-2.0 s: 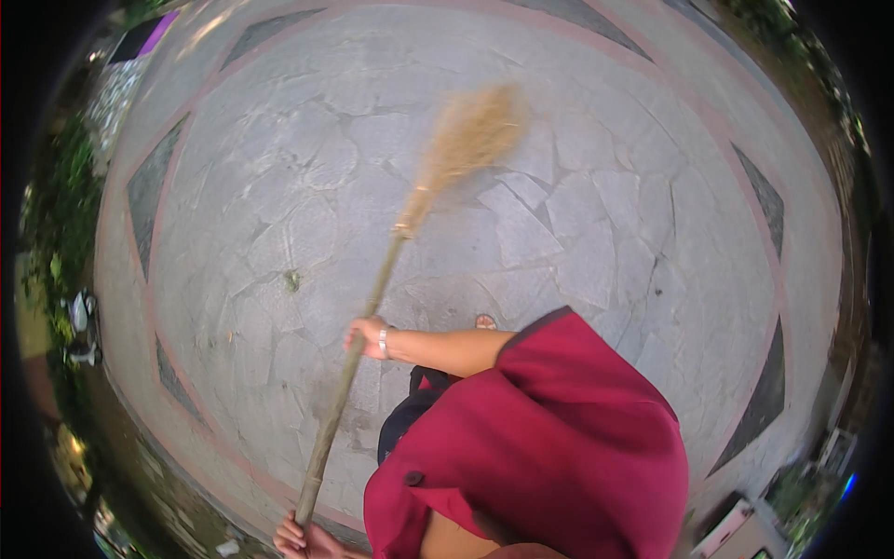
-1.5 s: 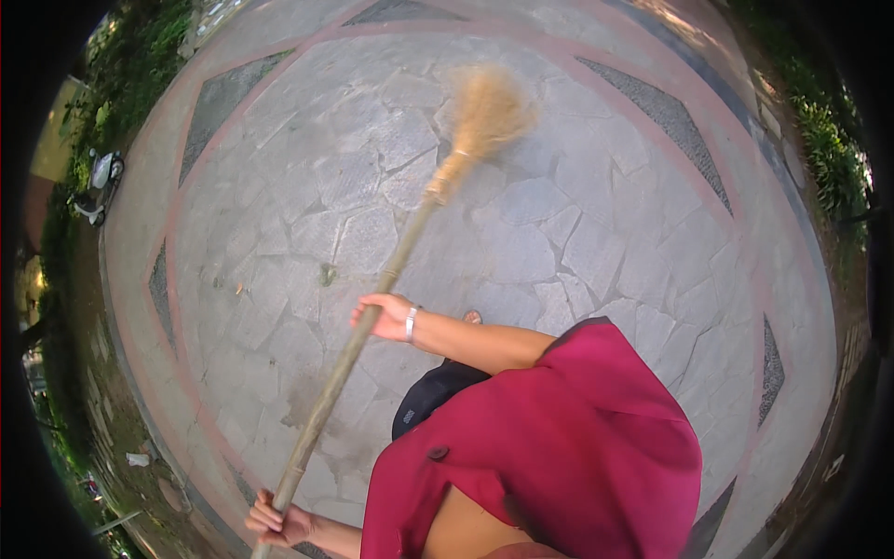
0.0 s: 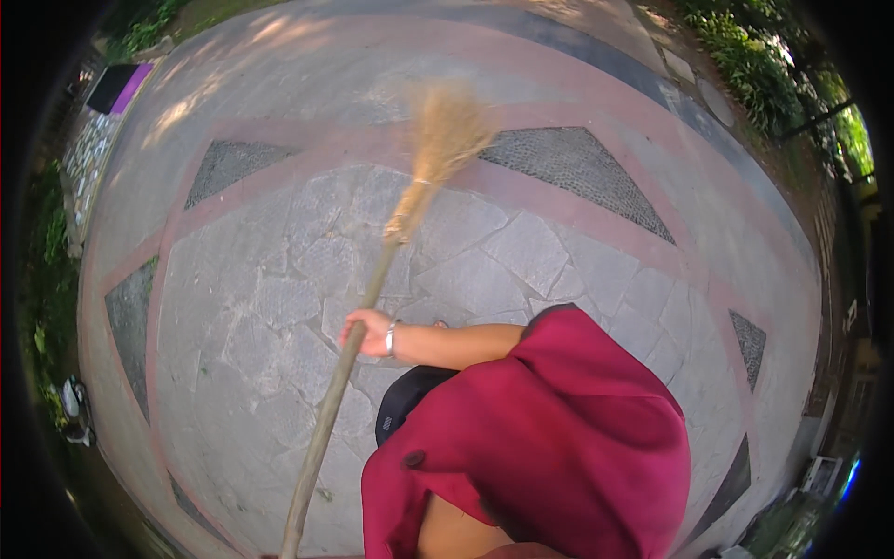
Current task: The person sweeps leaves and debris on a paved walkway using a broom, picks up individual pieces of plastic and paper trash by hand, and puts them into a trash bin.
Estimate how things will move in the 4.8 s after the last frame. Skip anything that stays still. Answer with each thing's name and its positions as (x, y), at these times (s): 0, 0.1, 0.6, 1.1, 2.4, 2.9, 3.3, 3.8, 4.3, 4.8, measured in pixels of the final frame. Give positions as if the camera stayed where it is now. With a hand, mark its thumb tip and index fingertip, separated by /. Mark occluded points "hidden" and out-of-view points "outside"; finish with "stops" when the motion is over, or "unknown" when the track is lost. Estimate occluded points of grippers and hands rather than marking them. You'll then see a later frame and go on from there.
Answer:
long-handled straw broom: (370, 298) (427, 242) (516, 106) (342, 17) outside outside outside outside outside outside
left hand: outside (224, 486)/(243, 494) (378, 75)/(382, 89) outside outside outside outside outside outside outside
right hand: (347, 315)/(350, 320) (405, 256)/(405, 261) (541, 135)/(541, 136) (307, 68)/(309, 70) (305, 16)/(307, 17) outside outside outside outside outside

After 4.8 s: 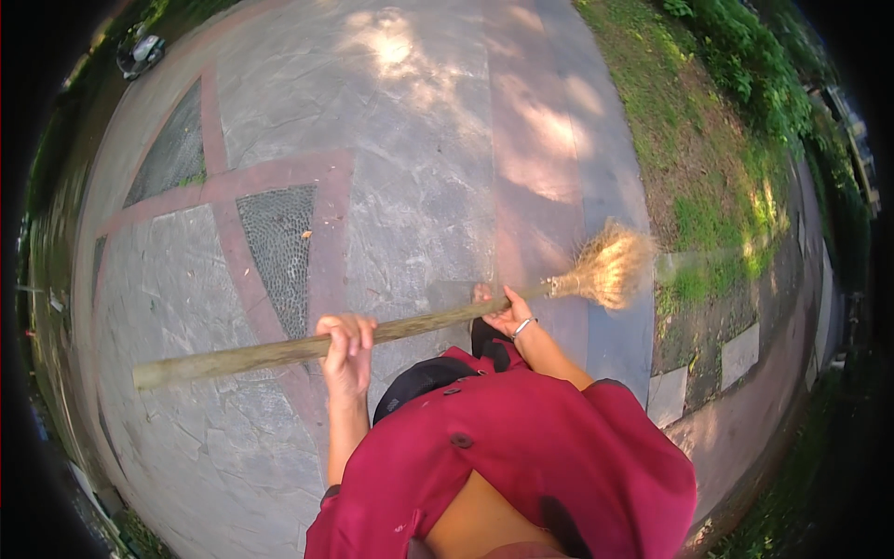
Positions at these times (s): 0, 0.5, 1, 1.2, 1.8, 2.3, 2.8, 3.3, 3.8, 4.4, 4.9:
long-handled straw broom: (468, 312) (368, 105) (398, 37) (439, 29) outside outside outside outside outside outside outside
left hand: (317, 335)/(329, 342) (208, 150)/(228, 185) (222, 66)/(230, 72) (316, 14)/(322, 19) outside outside outside outside outside outside outside
right hand: (506, 284)/(489, 291) (345, 159)/(345, 163) (397, 59)/(395, 65) (476, 54)/(467, 58) (402, 20)/(402, 23) outside outside outside outside outside outside

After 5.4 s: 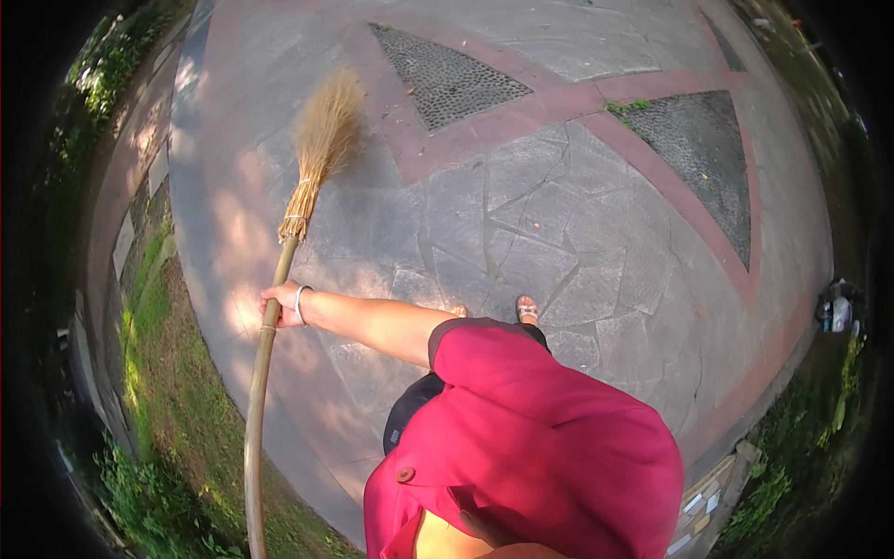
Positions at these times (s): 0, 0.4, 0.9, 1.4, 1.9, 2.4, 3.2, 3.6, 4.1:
long-handled straw broom: (278, 279) (497, 318) (570, 255) (290, 167) (503, 65) (566, 37) outside outside outside
left hand: outside outside (295, 392)/(312, 403) outside (143, 149)/(163, 174) (294, 60)/(306, 68) outside outside unknown
right hand: (265, 290)/(267, 296) (488, 297)/(482, 301) (589, 228)/(587, 230) (284, 189)/(287, 194) (499, 99)/(498, 103) (570, 49)/(568, 52) outside outside outside

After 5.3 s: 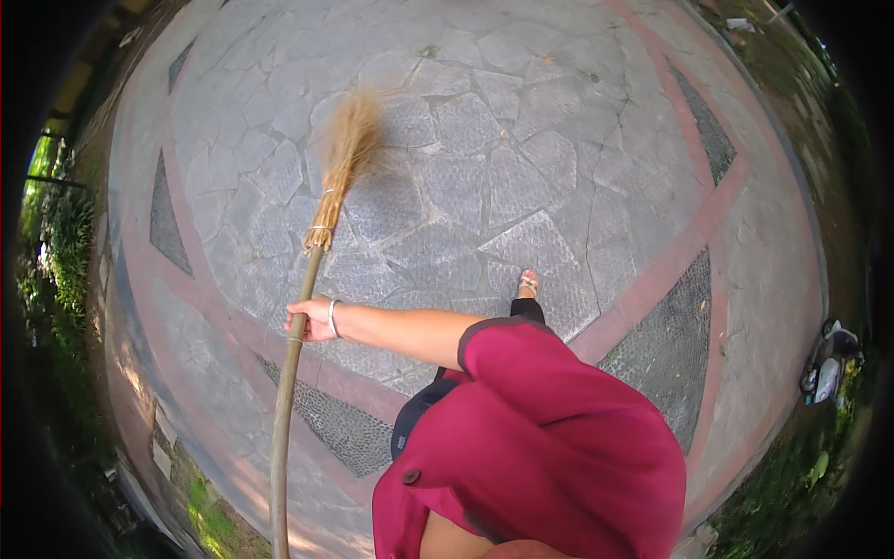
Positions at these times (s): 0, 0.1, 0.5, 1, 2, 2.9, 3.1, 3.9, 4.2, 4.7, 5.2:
long-handled straw broom: (307, 286) (327, 256) (584, 216) (628, 192) (503, 18) (634, 33) (604, 10) (537, 12) outside outside outside
left hand: outside outside (264, 336)/(291, 356) (422, 138)/(421, 146) outside outside outside (662, 30)/(667, 31) (609, 50)/(621, 50) outside outside
right hand: (290, 305)/(291, 310) (309, 283)/(310, 287) (572, 219)/(567, 223) (654, 208)/(651, 209) (468, 55)/(467, 59) (658, 66)/(656, 67) (609, 24)/(604, 26) (532, 33)/(534, 36) outside/(526, 1) outside (654, 21)/(653, 20)

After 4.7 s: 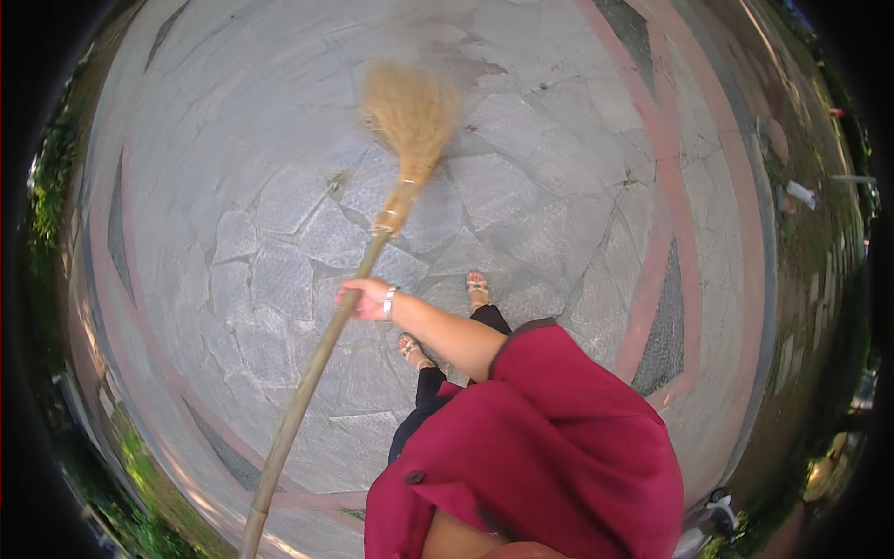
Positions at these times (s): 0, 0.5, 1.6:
long-handled straw broom: (362, 273) (603, 308) (506, 510)
left hand: outside (431, 263)/(427, 268) (616, 501)/(612, 498)
right hand: (343, 285)/(343, 290) (632, 302)/(630, 304) (455, 503)/(454, 504)

